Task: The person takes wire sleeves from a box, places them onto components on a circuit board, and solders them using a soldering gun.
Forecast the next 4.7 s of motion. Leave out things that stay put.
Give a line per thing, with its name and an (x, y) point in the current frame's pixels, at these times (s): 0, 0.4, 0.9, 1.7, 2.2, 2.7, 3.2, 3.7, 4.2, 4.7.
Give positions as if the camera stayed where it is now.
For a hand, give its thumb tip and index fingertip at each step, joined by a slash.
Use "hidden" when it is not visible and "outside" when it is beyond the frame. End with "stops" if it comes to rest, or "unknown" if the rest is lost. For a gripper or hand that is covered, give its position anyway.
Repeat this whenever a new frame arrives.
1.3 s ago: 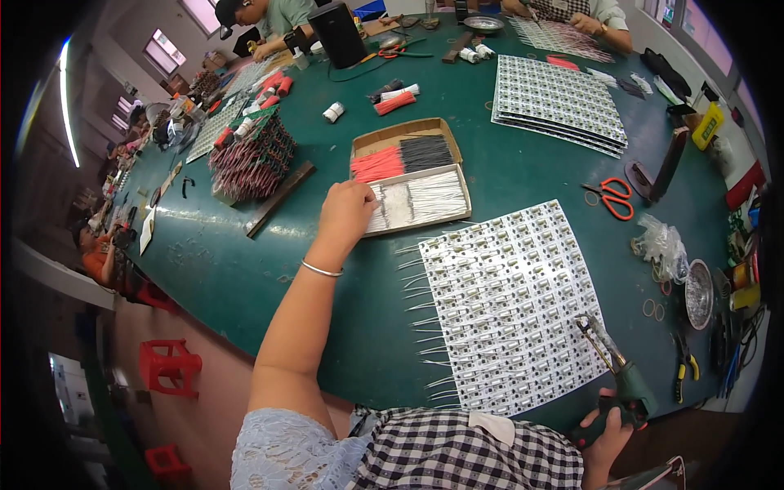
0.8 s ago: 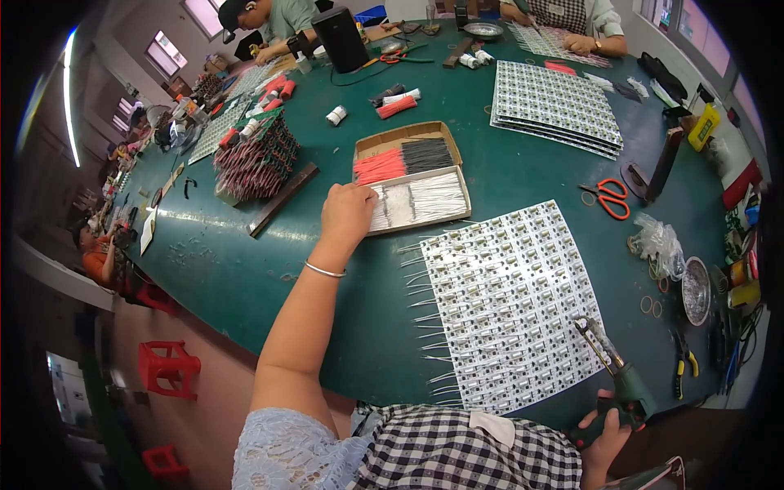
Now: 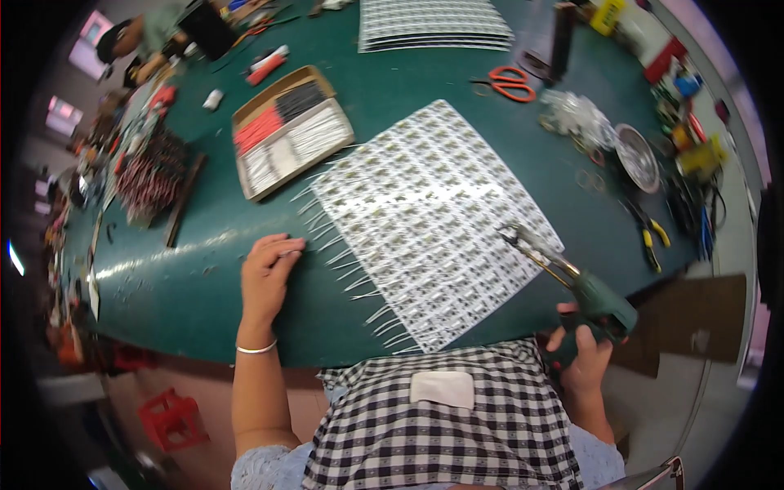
green soldering gun: (589, 294) (575, 304) (534, 316) (594, 327) (570, 364) (551, 368) (540, 367) (568, 363) (594, 358) (565, 363)
small bunch of white wires: (294, 251) (467, 331) (492, 341) (466, 311) (413, 280) (418, 281) (416, 279) (418, 278) (429, 284) (427, 279)
left hand: (299, 254)/(304, 247) (462, 336)/(473, 338) (491, 340)/(494, 342) (453, 307)/(479, 300) (465, 306)/(476, 302) (466, 308)/(477, 302) (466, 306)/(477, 302) (467, 307)/(477, 302) (476, 317)/(486, 312) (476, 314)/(485, 310)
right hand: (585, 328)/(586, 297) (570, 345)/(570, 301) (525, 358)/(524, 328) (586, 360)/(583, 318) (551, 390)/(552, 369) (536, 385)/(545, 364) (525, 388)/(539, 363) (548, 386)/(550, 367) (584, 386)/(580, 357) (560, 388)/(561, 369)

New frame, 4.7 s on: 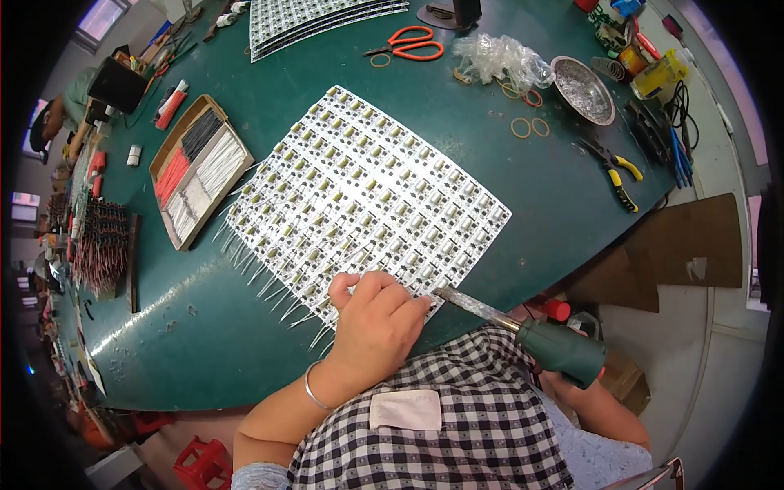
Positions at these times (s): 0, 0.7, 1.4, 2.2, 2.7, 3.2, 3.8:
green soldering gun: (539, 339) (531, 341) (535, 338) (578, 276) (577, 247) (587, 245) (550, 246)
small bunch of white wires: (352, 289) (352, 291) (347, 292) hidden hidden (462, 288) hidden
left hand: (418, 312)/(425, 306) (419, 311)/(422, 306) (417, 311)/(421, 308) (427, 305)/(423, 305) (402, 315)/(396, 309) (460, 296)/(448, 293) (480, 305)/(478, 300)
right hand: (539, 368)/(535, 347) (533, 372)/(535, 345) (532, 371)/(532, 347) (577, 313)/(555, 293) (577, 297)/(550, 280) (583, 294)/(544, 267) (558, 316)/(511, 261)

